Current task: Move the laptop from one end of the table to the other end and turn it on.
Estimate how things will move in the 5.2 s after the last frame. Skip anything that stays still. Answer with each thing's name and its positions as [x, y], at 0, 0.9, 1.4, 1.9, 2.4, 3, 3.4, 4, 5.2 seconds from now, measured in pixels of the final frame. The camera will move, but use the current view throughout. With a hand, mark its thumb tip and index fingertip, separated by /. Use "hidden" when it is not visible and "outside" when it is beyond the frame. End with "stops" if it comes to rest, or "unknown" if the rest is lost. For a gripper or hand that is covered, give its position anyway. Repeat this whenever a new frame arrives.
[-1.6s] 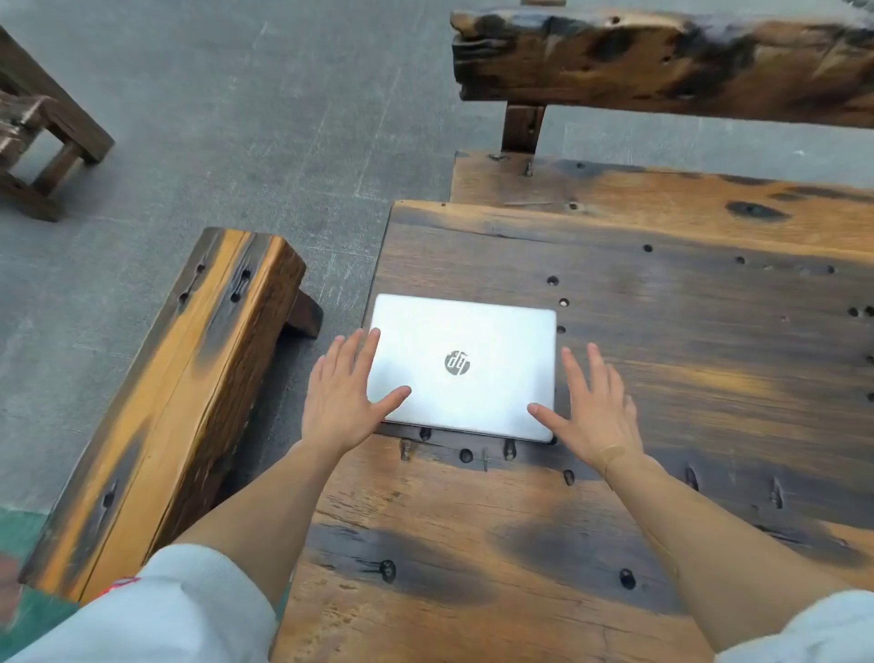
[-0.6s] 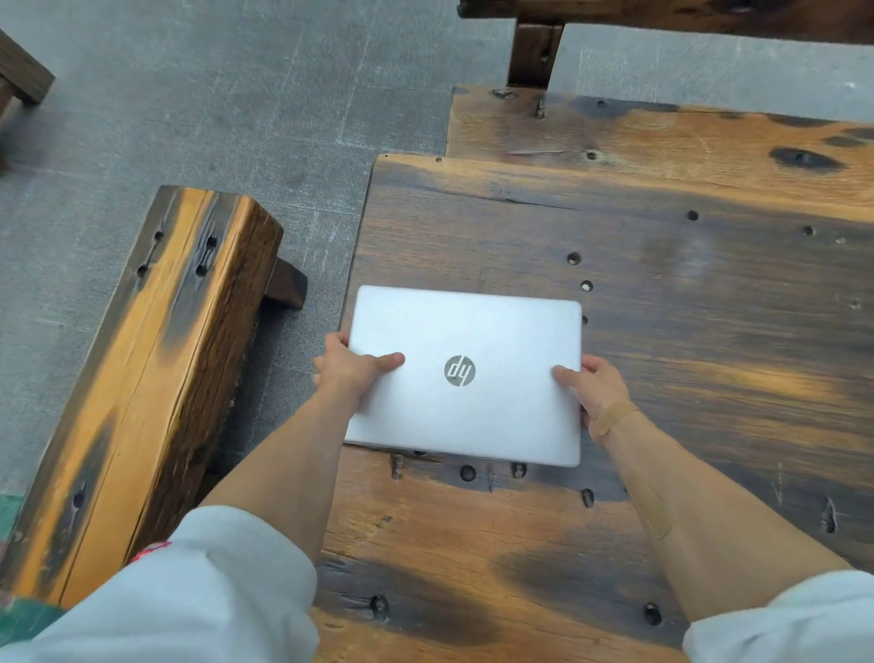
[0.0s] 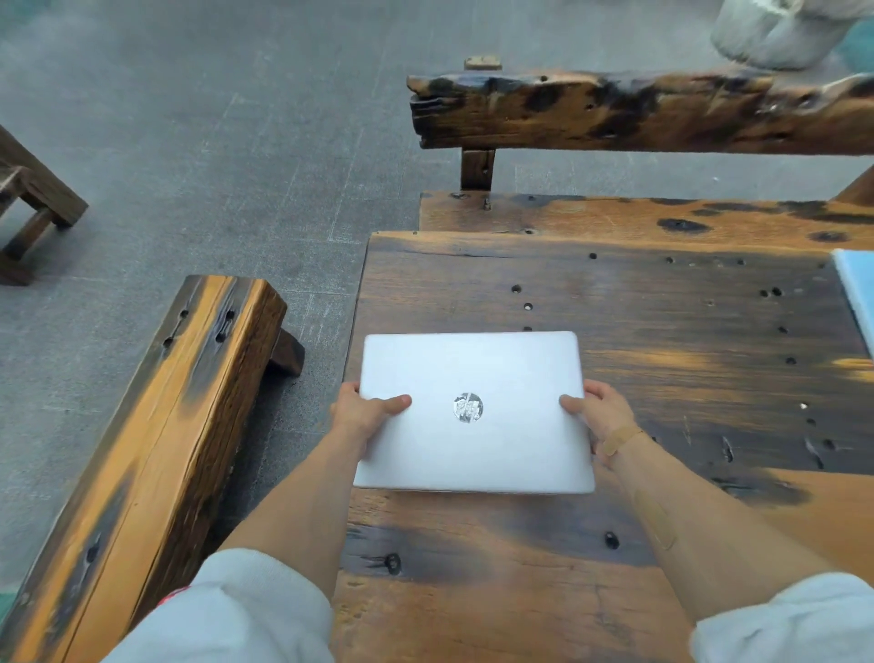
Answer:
silver HP laptop: [471, 410] [664, 603] outside outside outside outside outside outside outside
left hand: [416, 396]/[369, 390] [566, 553]/[532, 507] outside/[852, 651] outside outside outside/[820, 509] [854, 528]/[798, 508] [839, 498]/[782, 487] [825, 505]/[771, 491]
right hand: [563, 403]/[572, 388] outside/[863, 651] outside outside outside outside outside outside outside

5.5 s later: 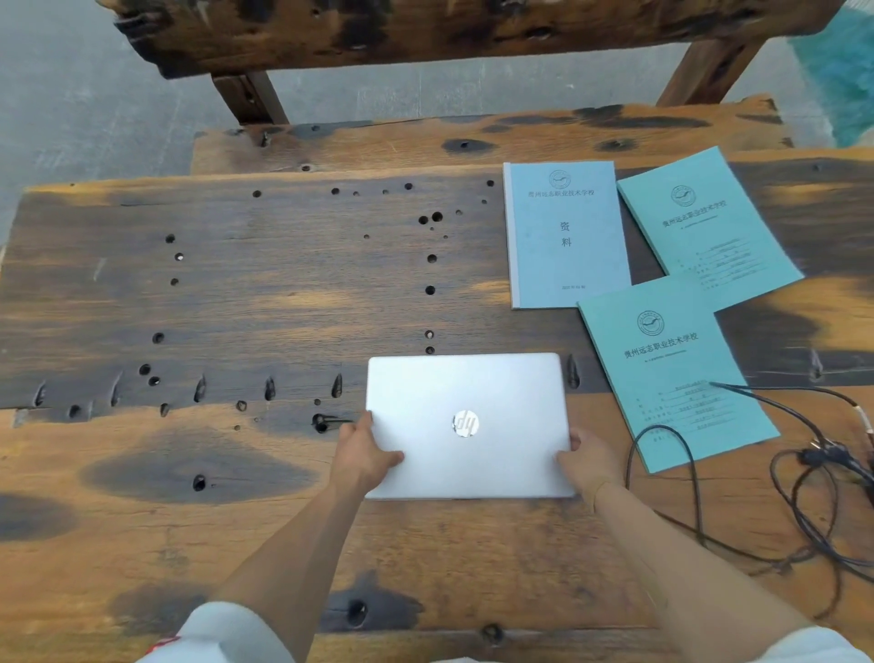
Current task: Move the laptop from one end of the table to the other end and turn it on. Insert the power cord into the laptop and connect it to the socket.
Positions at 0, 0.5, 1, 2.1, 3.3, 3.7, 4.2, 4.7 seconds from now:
silver HP laptop: [467, 425] [466, 421] [463, 420] [465, 420] [467, 386] stops
black power adapter with cord: [833, 485] [833, 485] [833, 485] [833, 485] [833, 485] [833, 485] [833, 485] outside
left hand: [402, 454]/[373, 419] [461, 507]/[460, 444] [456, 490]/[484, 438] [458, 501]/[483, 445] [455, 282]/[443, 286] [458, 294]/[450, 292] [519, 406]/[512, 385] [548, 456]/[540, 395]
right hand: [567, 459]/[560, 440] [573, 514]/[565, 484] [573, 498]/[571, 487] [582, 545]/[554, 486] [581, 534]/[550, 488] [591, 528]/[563, 483] [643, 512]/[623, 485] [624, 506]/[620, 493]

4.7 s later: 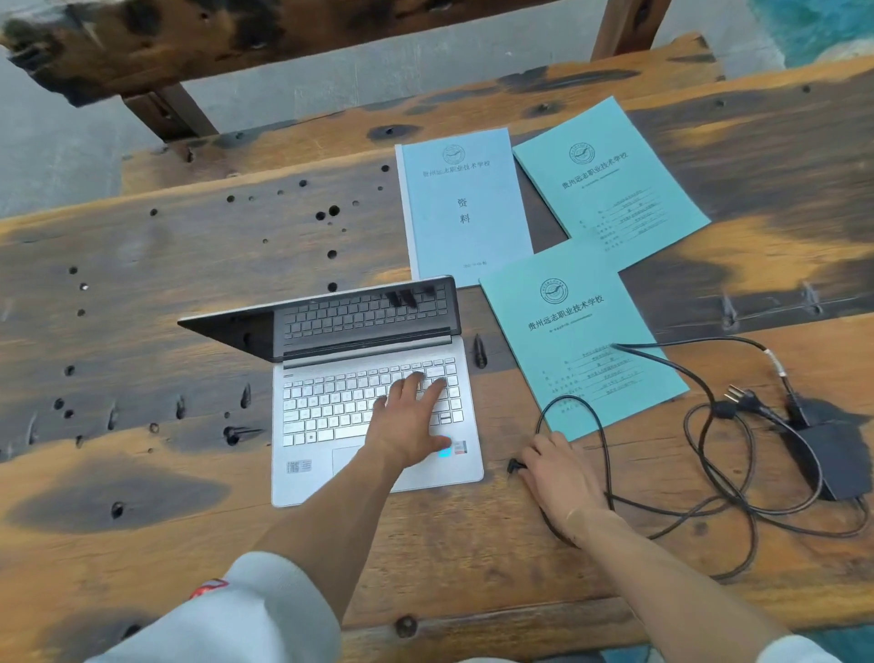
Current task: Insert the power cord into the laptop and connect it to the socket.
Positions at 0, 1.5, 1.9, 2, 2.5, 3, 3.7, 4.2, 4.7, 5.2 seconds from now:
black power adapter with cord: [828, 451] [730, 445] [730, 441] [733, 442] [798, 441] [828, 457] stops
left hand: [448, 440]/[440, 379] [468, 420]/[452, 341] [468, 420]/[453, 342] [467, 420]/[453, 342] [463, 429]/[438, 352] [422, 466]/[388, 379] [557, 570]/[541, 450] [785, 562]/[758, 444] [857, 536]/[809, 435] [797, 460]/[740, 415]
right hand: [530, 481]/[526, 469] [478, 352]/[482, 359] [477, 356]/[480, 362] [478, 360]/[479, 361] [462, 378]/[470, 357] [445, 431]/[456, 359] [650, 589]/[703, 514] outside outside [870, 498]/outside

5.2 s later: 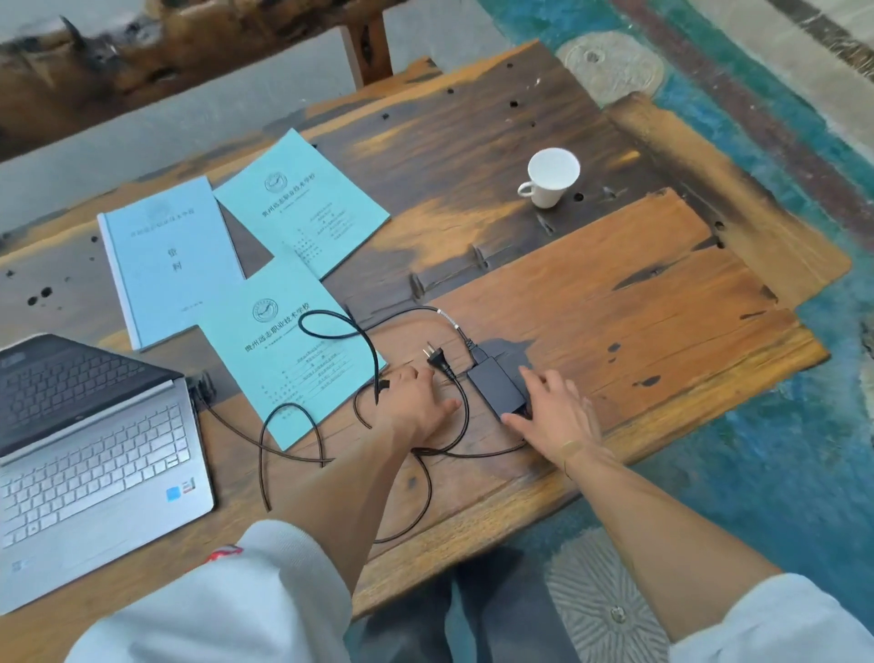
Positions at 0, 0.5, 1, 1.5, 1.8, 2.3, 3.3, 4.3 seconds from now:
black power adapter with cord: [496, 387] [489, 380] [556, 350] [785, 479] outside outside outside outside
left hand: [458, 396]/[426, 372] [449, 376]/[436, 381] [427, 286]/[428, 284] [585, 213]/[596, 188] [820, 332]/[853, 288] outside outside outside
right hand: [505, 410]/[527, 363] [488, 401]/[508, 372] [553, 374]/[582, 353] [753, 504]/[815, 496] outside outside outside outside

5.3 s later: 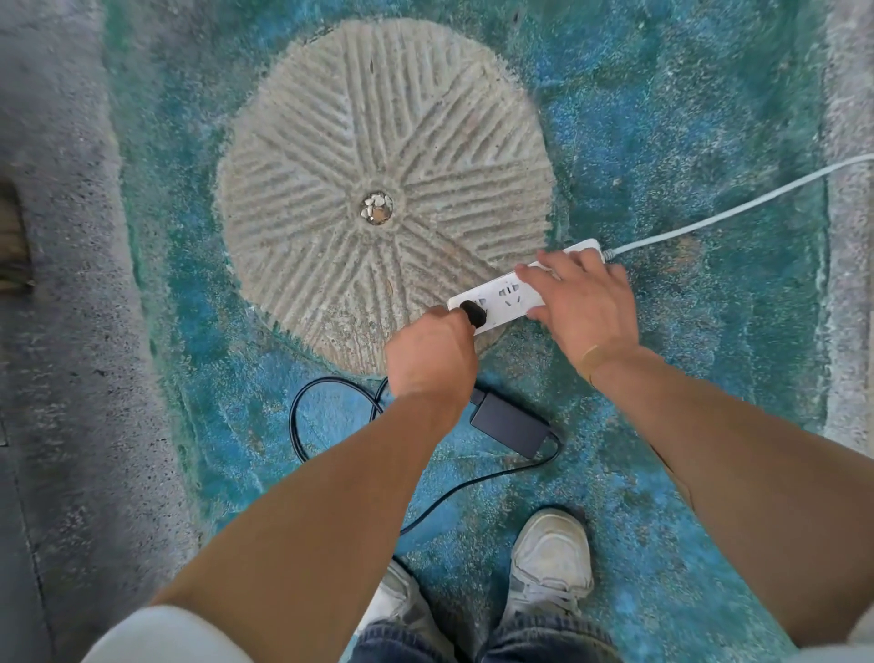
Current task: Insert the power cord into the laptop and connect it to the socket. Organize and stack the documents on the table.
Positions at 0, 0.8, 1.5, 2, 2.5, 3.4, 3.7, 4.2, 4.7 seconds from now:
left hand: [455, 326]/[451, 329] [472, 313]/[467, 301] [494, 373]/[441, 290] unknown
right hand: [536, 304]/[528, 263] [536, 302]/[531, 271] [506, 397]/[530, 300] unknown

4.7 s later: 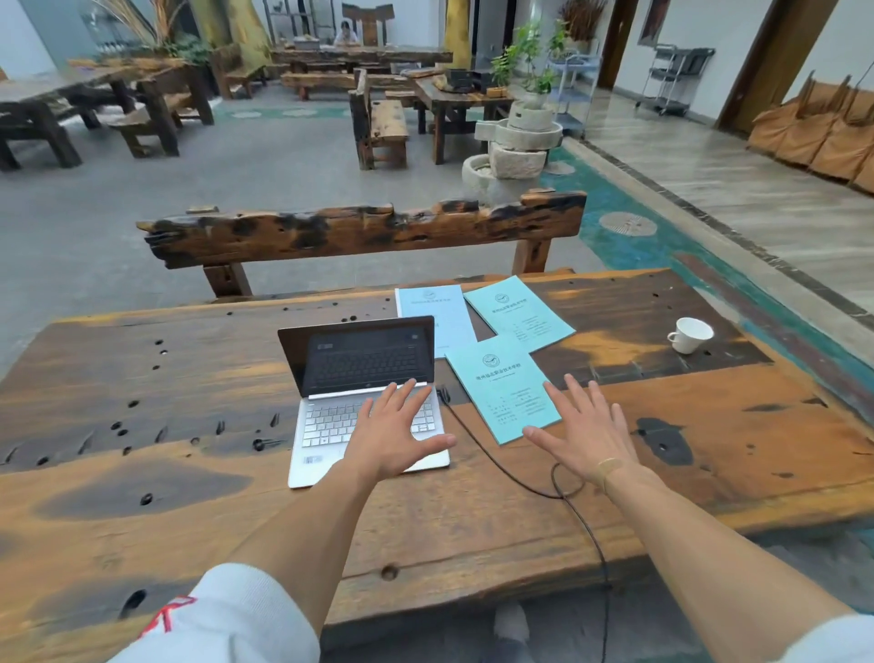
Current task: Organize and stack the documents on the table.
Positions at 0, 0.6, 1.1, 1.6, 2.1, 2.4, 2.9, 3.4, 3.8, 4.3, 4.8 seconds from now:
green booklet: [504, 385] [504, 385] [504, 385] [506, 392] [506, 406] [511, 399] [520, 337] [522, 333] [525, 338] [487, 323] [449, 344]
green booklet: [518, 314] [518, 314] [518, 314] [518, 314] [518, 314] [518, 314] [518, 314] [518, 314] [524, 323] [491, 307] [453, 325]
left hand: [454, 435]/[429, 384] [506, 359]/[474, 331] [513, 356]/[483, 338] [497, 378]/[465, 369] [484, 386]/[471, 385] [484, 374]/[480, 370] [495, 320]/[489, 318] [498, 318]/[481, 322] [503, 319]/[494, 326] [461, 303]/[455, 303] [422, 319]/[407, 323]
right hand: [527, 424]/[550, 378] [552, 349]/[561, 322] [544, 356]/[551, 336] [531, 375]/[542, 357] [521, 375]/[535, 371] [527, 372]/[528, 371] [535, 310]/[538, 306] [537, 311]/[545, 308] [539, 322]/[548, 325] [504, 310]/[504, 310] [470, 325]/[479, 325]

